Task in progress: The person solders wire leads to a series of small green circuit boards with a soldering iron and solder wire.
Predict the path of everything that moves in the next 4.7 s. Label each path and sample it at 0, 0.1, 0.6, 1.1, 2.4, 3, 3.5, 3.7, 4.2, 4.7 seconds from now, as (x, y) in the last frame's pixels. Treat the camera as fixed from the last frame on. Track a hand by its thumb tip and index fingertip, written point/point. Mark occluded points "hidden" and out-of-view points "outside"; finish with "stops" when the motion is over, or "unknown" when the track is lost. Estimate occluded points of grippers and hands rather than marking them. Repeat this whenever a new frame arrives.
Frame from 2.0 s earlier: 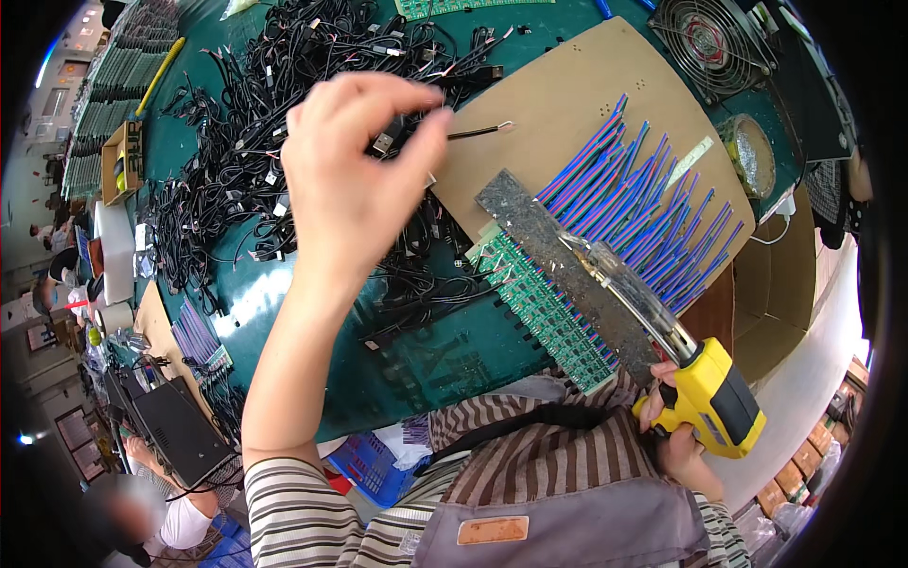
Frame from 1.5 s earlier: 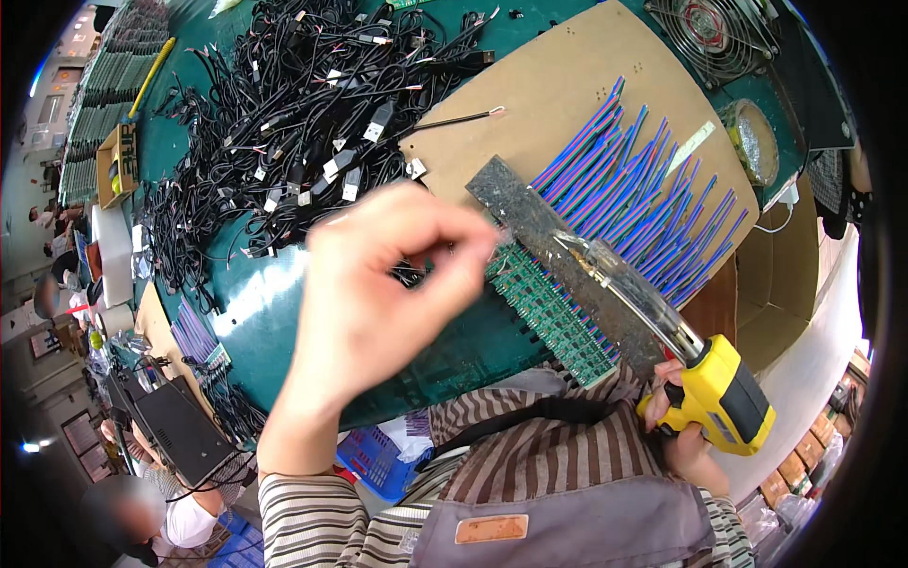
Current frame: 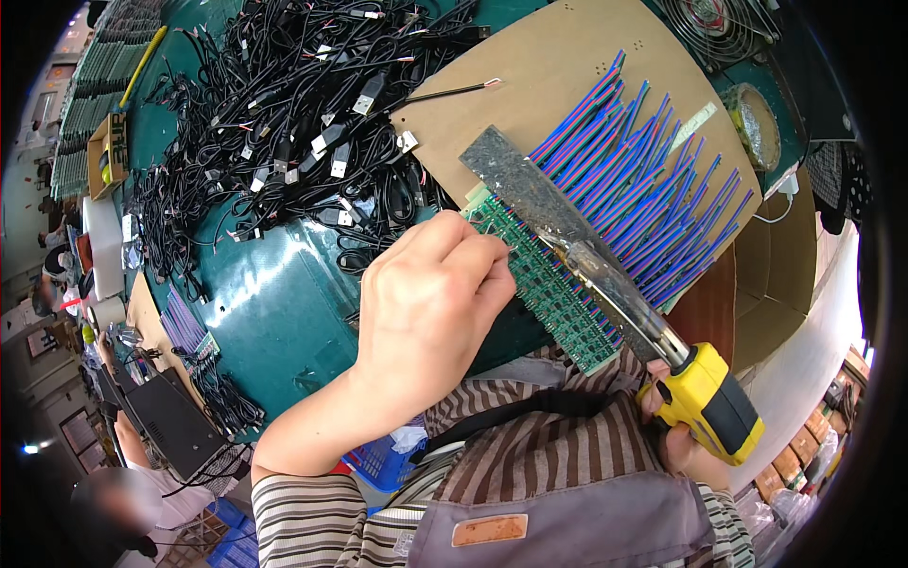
yellow soldering gun: (691, 381) (688, 379) (674, 379) (669, 383) (724, 312) (723, 324) (720, 334) (724, 336) (722, 341) (717, 348)
black USB cable: (461, 256) (461, 256) (464, 269) (464, 264) (417, 277) (417, 277) (417, 277) (417, 277) (417, 277) hidden
bunch of black USB cables: (312, 35) (312, 35) (312, 35) (312, 35) (281, 71) (370, 94) (347, 99) stops
black USB cable: (414, 99) (414, 99) (414, 99) (414, 99) (414, 99) (414, 99) (414, 99) (494, 119) (456, 118) (461, 250)
left hand: (487, 263)/(491, 252) (487, 263)/(491, 252) (486, 292)/(508, 269) (483, 289)/(505, 264) (262, 72)/(231, 87) (355, 123)/(327, 45) (420, 137)/(421, 105) (481, 128)/(486, 108) (495, 108)/(488, 102) (472, 253)/(508, 235)
right hand: (661, 436)/(651, 391) (662, 435)/(651, 392) (648, 435)/(648, 396) (643, 435)/(650, 395) (721, 370)/(702, 321) (708, 391)/(685, 336) (705, 399)/(682, 339) (707, 402)/(684, 341) (704, 407)/(677, 342) (697, 416)/(669, 350)

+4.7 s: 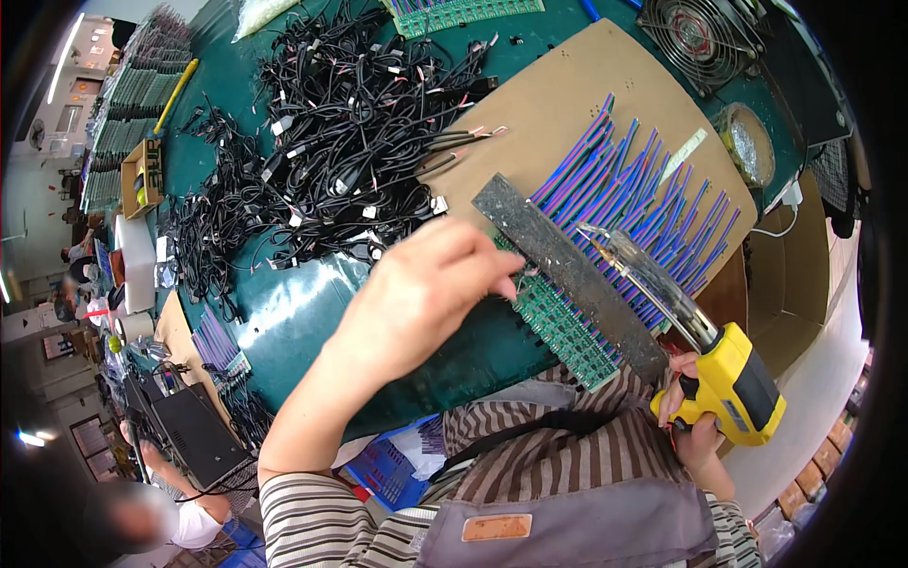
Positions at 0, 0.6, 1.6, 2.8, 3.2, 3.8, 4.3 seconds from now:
yellow soldering gun: (721, 361) (678, 398) (686, 405) (685, 414) (687, 408) (703, 400) (703, 398)
black USB cable: (475, 277) (478, 300) (480, 300) (485, 300) (485, 302) (452, 294) (452, 294)
left hand: (485, 281)/(515, 263) (491, 315)/(517, 292) (492, 317)/(518, 291) (499, 315)/(525, 296) (501, 318)/(526, 296) (473, 248)/(494, 233) (442, 166)/(444, 154)
right hand: (703, 426)/(676, 367) (660, 443)/(655, 415) (658, 453)/(661, 410) (657, 461)/(660, 417) (663, 453)/(660, 413) (685, 447)/(663, 401) (681, 445)/(662, 406)

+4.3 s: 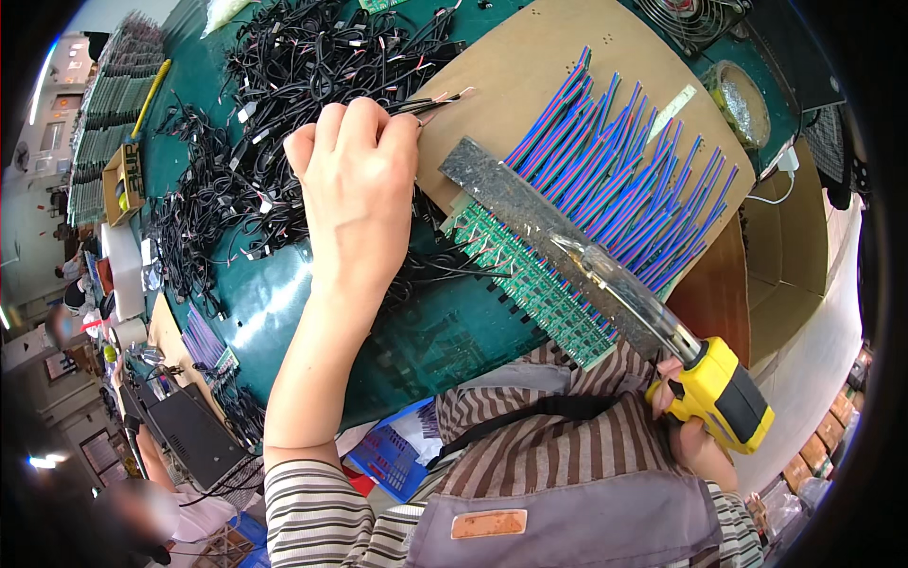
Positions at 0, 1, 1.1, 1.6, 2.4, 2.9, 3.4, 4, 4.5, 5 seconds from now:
yellow soldering gun: (707, 373) (654, 295) (633, 279) (627, 277) (683, 386) (676, 380) (698, 382) (689, 389) (679, 391) (708, 389)
black USB cable: (404, 131) (492, 359) (504, 365) (500, 365) (490, 304) (494, 304) (493, 303) (496, 302) (497, 294) hidden
left hand: (409, 139)/(410, 126) (524, 351)/(521, 338) (530, 360)/(524, 348) (518, 357)/(512, 352) (510, 285)/(505, 289) (511, 282)/(506, 290) (510, 283)/(506, 289) (507, 293)/(514, 289) (507, 287)/(505, 284) unknown
right hand: (686, 424)/(663, 383) (571, 399)/(588, 326) (554, 385)/(570, 312) (551, 365)/(572, 304) (657, 426)/(658, 398) (650, 418)/(655, 391) (664, 426)/(661, 393) (658, 435)/(662, 401) (652, 431)/(661, 398) (673, 429)/(665, 403)

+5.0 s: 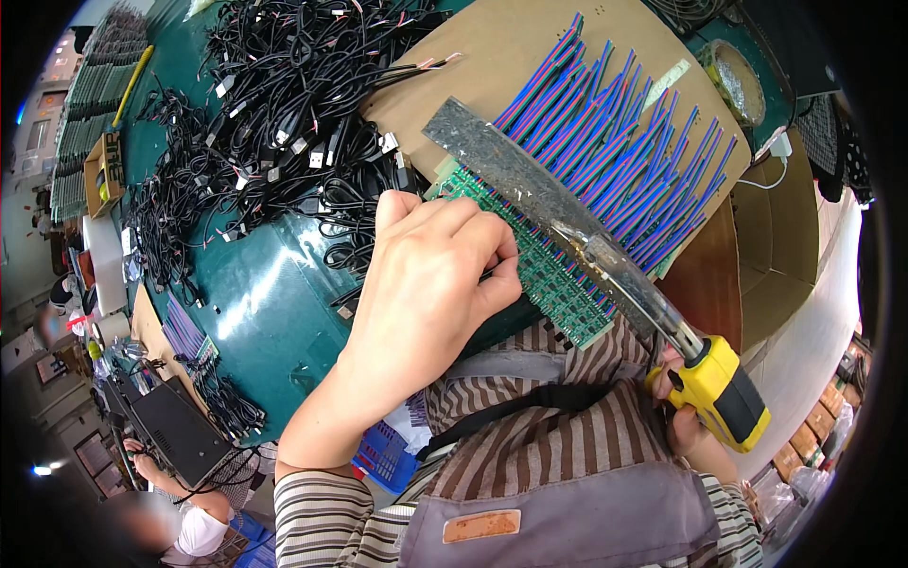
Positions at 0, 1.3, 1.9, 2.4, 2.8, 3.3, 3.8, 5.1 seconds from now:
yellow soldering gun: (705, 372) (709, 352) (692, 373) (680, 378) (676, 377) (688, 380) (693, 379) (703, 385)
black USB cable: (397, 72) (333, 175) (469, 300) (474, 298) (476, 296) (479, 296) (475, 281) (480, 276)
right hand: (671, 414)/(661, 387) (683, 417)/(668, 338) (657, 421)/(658, 387) (656, 411)/(663, 381) (649, 416)/(662, 382) (659, 416)/(668, 375) (656, 424)/(663, 383) (663, 425)/(667, 385)

